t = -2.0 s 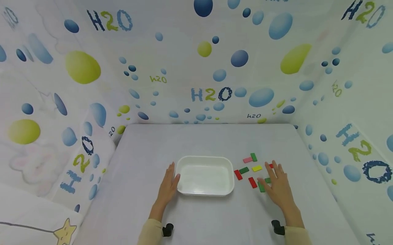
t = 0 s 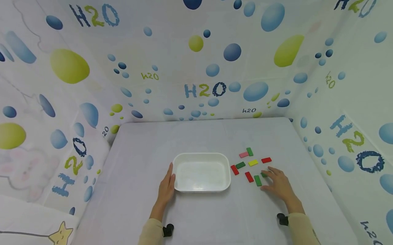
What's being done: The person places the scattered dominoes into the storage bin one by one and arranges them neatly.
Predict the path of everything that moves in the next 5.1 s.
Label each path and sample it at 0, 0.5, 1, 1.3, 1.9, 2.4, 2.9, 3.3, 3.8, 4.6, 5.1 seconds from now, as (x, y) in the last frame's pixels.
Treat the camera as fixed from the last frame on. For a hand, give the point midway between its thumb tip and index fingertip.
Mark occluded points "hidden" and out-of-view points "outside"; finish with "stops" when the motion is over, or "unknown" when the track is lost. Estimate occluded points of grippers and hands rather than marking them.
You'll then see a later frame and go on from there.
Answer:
green domino: (258, 180) (258, 180) (258, 180) (256, 179) (257, 179) (257, 178) (250, 168) (235, 160) (221, 160) (199, 157) (190, 161)
right hand: (257, 179) (253, 180) (252, 180) (251, 180) (251, 180) (251, 179) (244, 169) (229, 162) (216, 161) (194, 158) (184, 163)

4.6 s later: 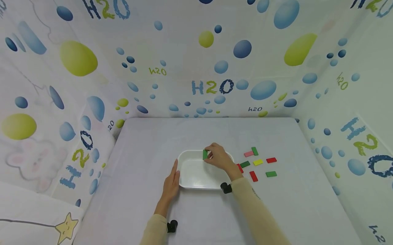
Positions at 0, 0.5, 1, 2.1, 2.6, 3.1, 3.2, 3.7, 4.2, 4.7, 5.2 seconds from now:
green domino: (205, 154) (195, 159) (189, 161) (186, 168) stops
right hand: (200, 156) (189, 160) (184, 163) (181, 170) (180, 170) (181, 169) (181, 169) (183, 167) (188, 162) (195, 156) (208, 151)

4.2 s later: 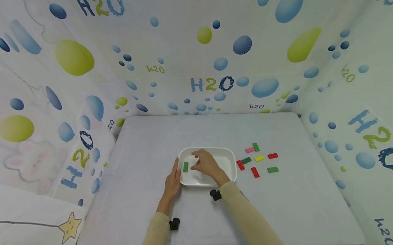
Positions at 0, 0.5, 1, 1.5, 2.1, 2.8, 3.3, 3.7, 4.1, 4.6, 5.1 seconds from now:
right hand: (187, 161) (195, 155) (207, 151) (224, 148) (247, 152) (270, 158) (274, 163) (271, 167) (269, 168) stops

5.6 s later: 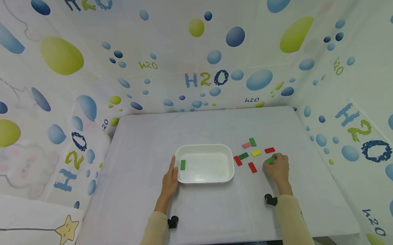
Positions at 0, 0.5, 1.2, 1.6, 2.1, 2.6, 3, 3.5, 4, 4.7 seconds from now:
green domino: (270, 161) (266, 151) (251, 144) (240, 142) (224, 140) (205, 144) (194, 152) (190, 155) (188, 159) (187, 162)
right hand: (265, 160) (260, 150) (244, 144) (233, 142) (219, 140) (199, 145) (188, 152) (184, 156) (182, 160) (182, 164)

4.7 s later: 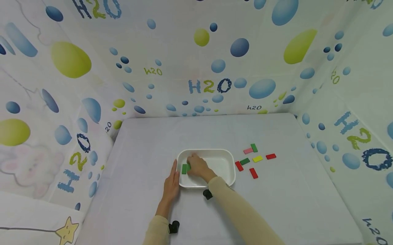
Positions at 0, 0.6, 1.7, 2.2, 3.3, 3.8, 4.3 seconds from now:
right hand: (183, 169) (182, 170) (183, 163) (193, 156) (234, 147) (244, 152) (248, 160)

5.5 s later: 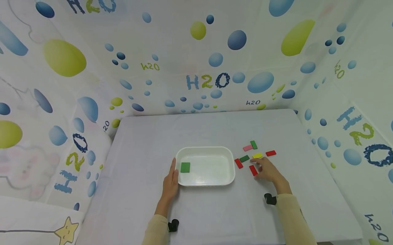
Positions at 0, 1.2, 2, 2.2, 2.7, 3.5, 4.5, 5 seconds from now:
red domino: (254, 170) (253, 168) (256, 164) (256, 161) (256, 156) (251, 149) (230, 142) (217, 142)
right hand: (247, 170) (248, 168) (251, 165) (251, 162) (251, 157) (246, 149) (225, 142) (212, 142)

